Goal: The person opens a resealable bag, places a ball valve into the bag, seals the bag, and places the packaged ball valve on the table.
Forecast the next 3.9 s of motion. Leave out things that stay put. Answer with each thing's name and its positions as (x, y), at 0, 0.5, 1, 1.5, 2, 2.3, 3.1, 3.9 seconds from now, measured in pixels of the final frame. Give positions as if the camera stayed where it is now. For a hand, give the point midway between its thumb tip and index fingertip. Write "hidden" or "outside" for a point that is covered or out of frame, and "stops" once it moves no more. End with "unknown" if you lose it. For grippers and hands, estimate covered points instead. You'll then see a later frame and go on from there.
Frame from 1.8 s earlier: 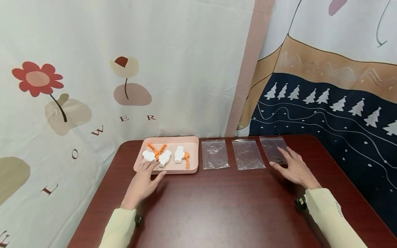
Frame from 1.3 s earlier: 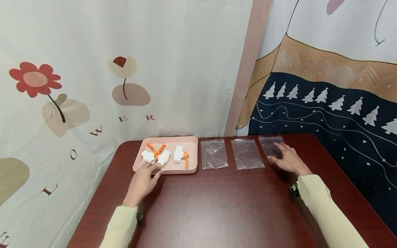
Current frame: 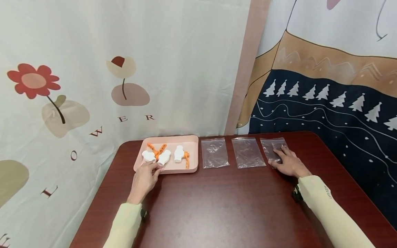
clear resealable plastic bag: (276, 151) (276, 155) (276, 159) (277, 161) (278, 161) (277, 162) (278, 164) (281, 164)
right hand: (267, 156) (268, 162) (268, 165) (271, 153) (277, 146) (276, 150) (277, 155) (284, 150)

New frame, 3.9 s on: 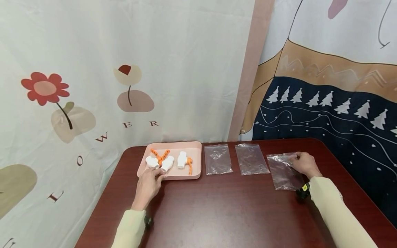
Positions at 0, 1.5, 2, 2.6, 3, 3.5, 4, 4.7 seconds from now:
clear resealable plastic bag: (285, 172) (287, 163) (278, 159) (263, 162) (257, 163) (249, 165) (242, 172) (232, 177)
left hand: (159, 176) (159, 176) (159, 176) (159, 176) (159, 176) (164, 172) (180, 163) (203, 160)
right hand: (288, 157) (289, 146) (280, 144) (266, 147) (261, 148) (250, 151) (242, 157) (232, 162)

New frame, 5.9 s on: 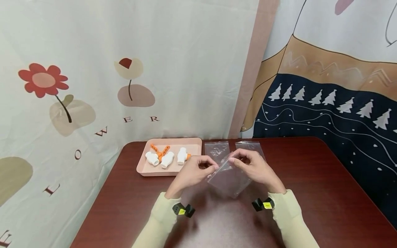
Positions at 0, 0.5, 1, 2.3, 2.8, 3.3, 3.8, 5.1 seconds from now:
clear resealable plastic bag: (228, 175) (225, 169) (221, 167) (222, 170) (221, 172) (220, 174) stops
right hand: (224, 161) (231, 152) (217, 165) (218, 170) (218, 173) stops

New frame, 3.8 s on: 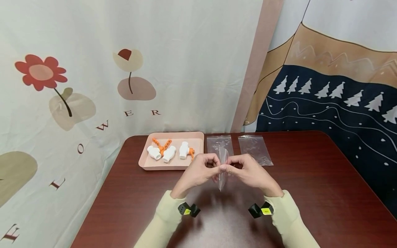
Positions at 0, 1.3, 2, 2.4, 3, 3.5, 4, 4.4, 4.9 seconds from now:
left hand: (217, 170) (218, 170) (210, 167) (206, 166) (199, 171) (207, 167) (201, 164) (202, 165) (200, 156)
right hand: (218, 172) (219, 169) (229, 170) (237, 170) (239, 174) (229, 164) (229, 160) (225, 158) (227, 155)

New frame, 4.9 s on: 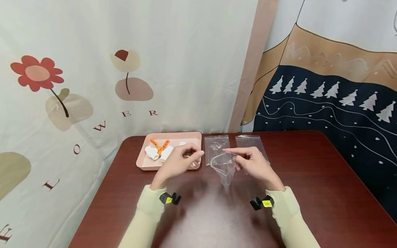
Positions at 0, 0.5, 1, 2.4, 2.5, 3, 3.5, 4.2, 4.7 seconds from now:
white ball valve with orange handle: (183, 148) (183, 148) (183, 148) (187, 147) (187, 145) (187, 137) (186, 133) (196, 129) (206, 128)
left hand: (197, 155) (182, 142) (179, 141) (180, 142) (181, 140) (179, 130) (178, 126) (185, 121) (192, 120)

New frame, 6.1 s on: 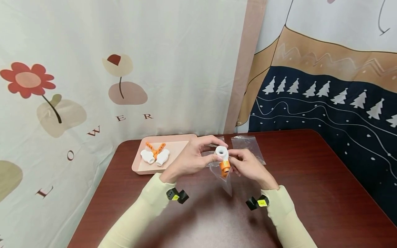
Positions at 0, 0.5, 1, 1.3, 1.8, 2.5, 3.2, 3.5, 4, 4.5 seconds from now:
clear resealable plastic bag: (223, 174) (223, 175) (223, 175) (222, 175) (226, 176) (221, 173) (218, 172) (223, 173) (226, 169) (225, 164)
white ball valve with orange handle: (223, 159) (224, 164) (223, 167) (223, 170) (226, 174) (215, 173) (214, 173) (220, 176) (222, 173) (220, 168)
left hand: (220, 154) (221, 159) (219, 162) (218, 166) (215, 164) (212, 152) (205, 153) (203, 157) (206, 161) (208, 154)
right hand: (219, 159) (219, 160) (219, 160) (219, 158) (219, 159) (221, 160) (225, 170) (226, 164) (233, 154) (237, 152)

